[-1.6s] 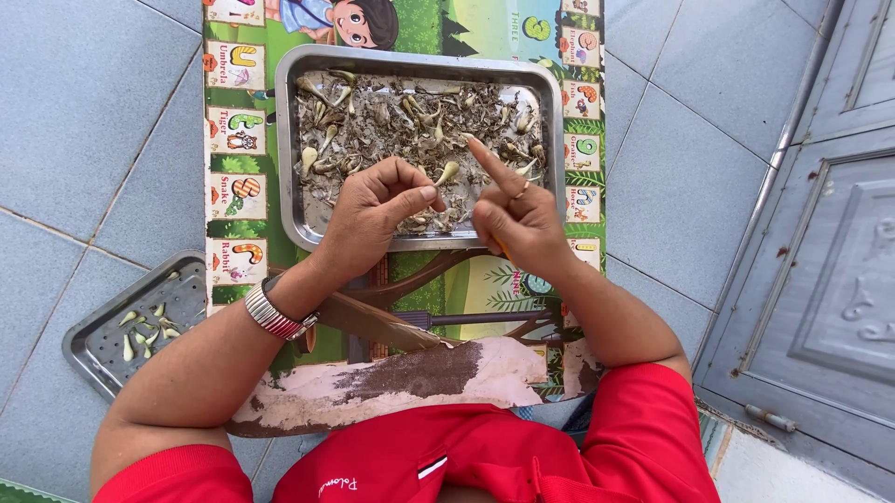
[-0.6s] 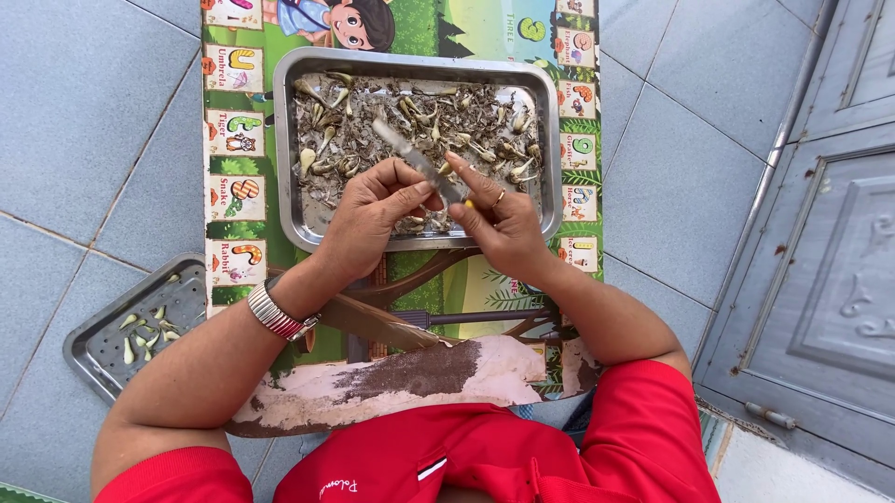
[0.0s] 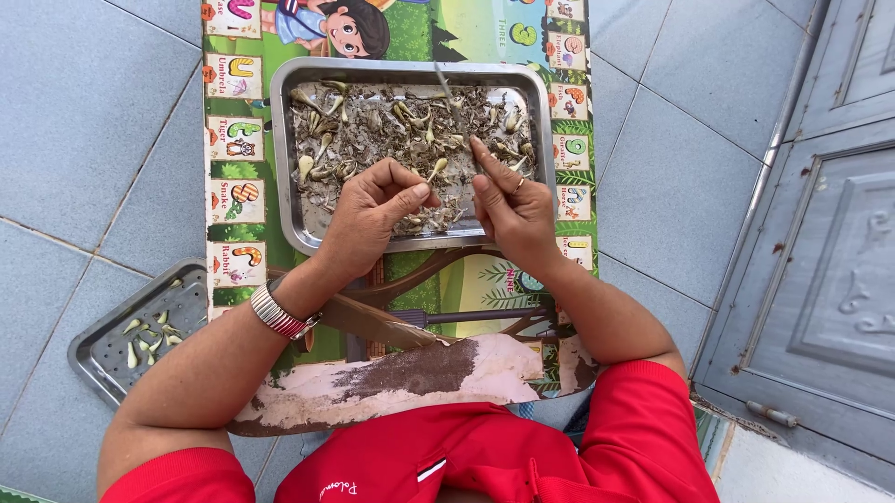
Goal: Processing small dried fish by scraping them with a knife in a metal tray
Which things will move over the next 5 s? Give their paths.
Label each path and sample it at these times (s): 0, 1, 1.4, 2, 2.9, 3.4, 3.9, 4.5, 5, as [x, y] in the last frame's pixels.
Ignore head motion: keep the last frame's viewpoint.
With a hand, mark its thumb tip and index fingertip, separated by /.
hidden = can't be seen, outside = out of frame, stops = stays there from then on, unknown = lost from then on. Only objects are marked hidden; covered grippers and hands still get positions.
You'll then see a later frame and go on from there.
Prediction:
knife with orange handle: [467, 151] [480, 168] [485, 158] [466, 189] [464, 194] [443, 166] [503, 148] [467, 190] [454, 196]
right hand: [480, 181]/[473, 145] [486, 182]/[477, 142] [494, 175]/[487, 136] [467, 197]/[462, 149] [471, 196]/[463, 146] [458, 197]/[450, 166] [511, 155]/[503, 124] [471, 195]/[463, 143] [460, 205]/[451, 150]

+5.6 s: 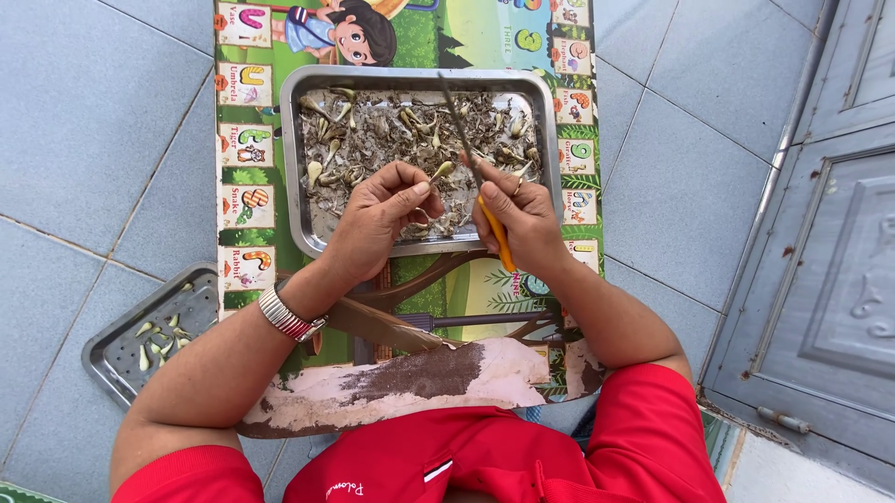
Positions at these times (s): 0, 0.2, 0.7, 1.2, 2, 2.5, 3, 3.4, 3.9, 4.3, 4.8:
knife with orange handle: [475, 172] [482, 169] [486, 181] [484, 188] [450, 191] [456, 188] [464, 189] [462, 189] [471, 189] [463, 190] [443, 199]
right hand: [487, 187]/[468, 155] [491, 187]/[478, 146] [489, 190]/[476, 151] [486, 191]/[474, 147] [475, 199]/[469, 144] [477, 193]/[470, 139] [474, 197]/[458, 162] [473, 199]/[457, 165] [479, 193]/[463, 162] [472, 199]/[456, 169] [459, 216]/[446, 173]

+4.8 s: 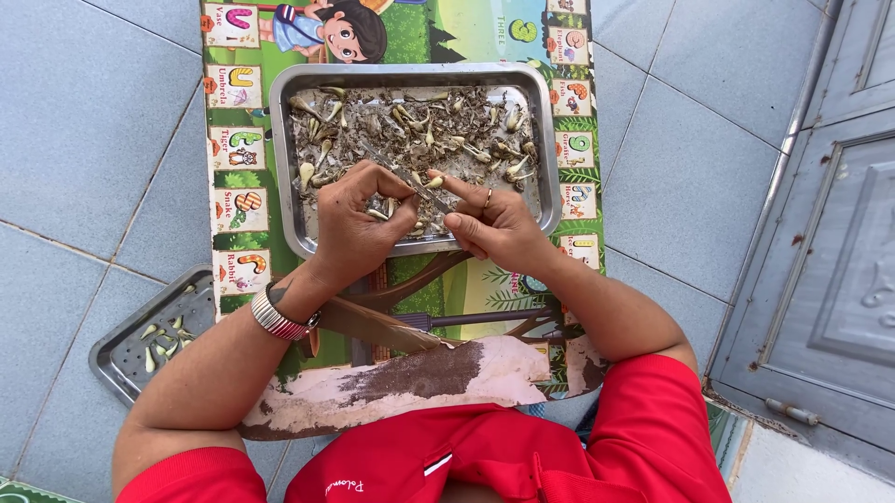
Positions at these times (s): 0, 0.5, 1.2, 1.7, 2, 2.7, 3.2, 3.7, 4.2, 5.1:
knife with orange handle: [435, 201] [457, 205] [469, 171] [473, 170] [466, 191] [465, 200] [477, 186] [476, 195] [475, 182] [465, 198]
right hand: [451, 218]/[437, 175] [464, 205]/[447, 160] [479, 192]/[461, 151] [481, 189]/[465, 146] [474, 193]/[455, 162] [469, 203]/[452, 160] [482, 194]/[469, 146] [476, 205]/[458, 160] [478, 194]/[458, 160] [471, 203]/[455, 163]

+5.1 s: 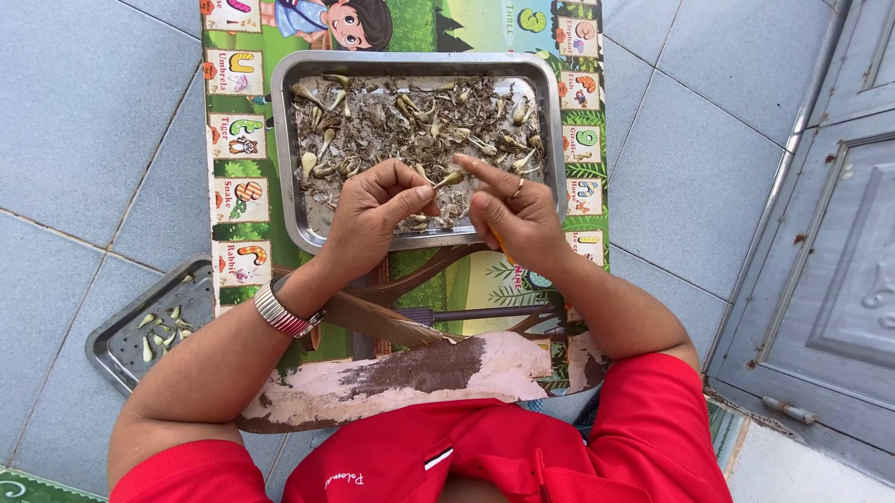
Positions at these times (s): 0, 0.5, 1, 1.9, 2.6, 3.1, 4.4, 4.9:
knife with orange handle: [473, 190] [466, 190] [465, 184] [468, 184] [466, 184] [460, 186] [488, 152] [481, 184]
small pale dried fish: [450, 179] [450, 172] [448, 169] [444, 166] [446, 170] [439, 175] stops
left hand: [433, 189]/[433, 192] [432, 188]/[433, 189] [430, 185]/[430, 184] [427, 183]/[427, 182] [434, 186]/[433, 172] [434, 182]/[435, 177] [427, 183]/[424, 182] [431, 186]/[426, 185]
right hand: [479, 196]/[463, 154] [472, 199]/[456, 157] [472, 194]/[458, 155] [475, 187]/[460, 151] [475, 191]/[455, 159] [468, 198]/[450, 166] [492, 178]/[470, 134] [485, 185]/[466, 143]

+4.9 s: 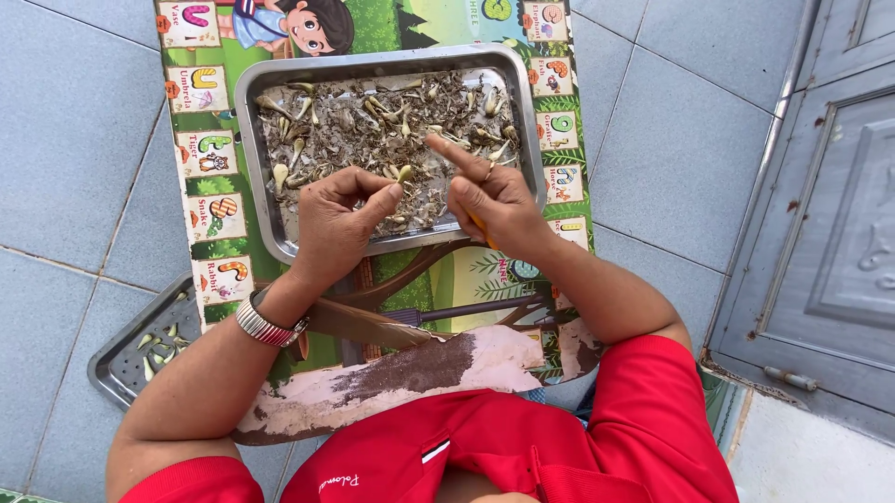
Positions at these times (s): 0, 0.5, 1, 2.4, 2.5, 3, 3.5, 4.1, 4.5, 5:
knife with orange handle: [452, 182] [444, 187] [468, 160] [431, 179] [460, 167] [435, 180] [427, 185] [434, 182] [451, 181] [476, 137]
left hand: [402, 188]/[398, 187] [408, 191]/[405, 189] [405, 193]/[403, 193] [403, 193]/[406, 194] [401, 194]/[403, 195] [408, 195]/[410, 195] [403, 195]/[405, 192] [406, 196]/[408, 196] [399, 192]/[402, 195] [404, 198]/[407, 203]
right hand: [456, 183]/[432, 141] [449, 190]/[427, 152] [474, 162]/[452, 130] [446, 192]/[426, 160] [466, 174]/[445, 140] [449, 191]/[430, 162] [443, 197]/[422, 166] [447, 195]/[429, 166] [456, 189]/[438, 141] [480, 158]/[455, 125]

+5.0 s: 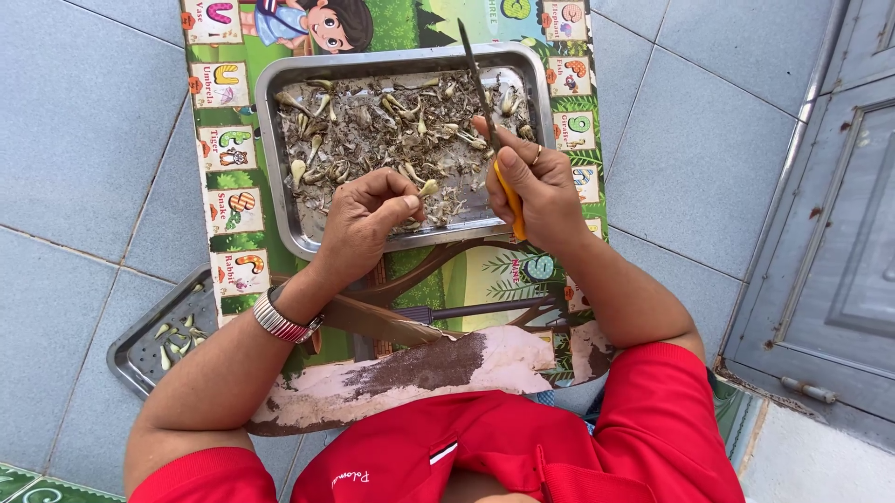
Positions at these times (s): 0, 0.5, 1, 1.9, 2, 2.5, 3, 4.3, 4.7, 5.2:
knife with orange handle: [494, 137] [479, 152] [477, 172] [482, 158] [472, 186] [451, 196] [492, 143] [476, 181] [484, 164] [442, 195]
left hand: [420, 196]/[423, 201] [419, 195]/[422, 200] [419, 196]/[422, 204] [414, 205]/[417, 211] [415, 206]/[418, 212] [414, 207]/[415, 214] [412, 209]/[412, 214] [411, 209]/[411, 215] [418, 203]/[418, 209] [422, 200]/[421, 208]
right hand: [498, 159]/[473, 125] [488, 175]/[466, 139] [480, 182]/[459, 141] [491, 178]/[471, 142] [471, 198]/[452, 157] [461, 205]/[441, 169] [500, 164]/[477, 134] [477, 195]/[455, 155] [486, 177]/[468, 136] [454, 208]/[432, 170]

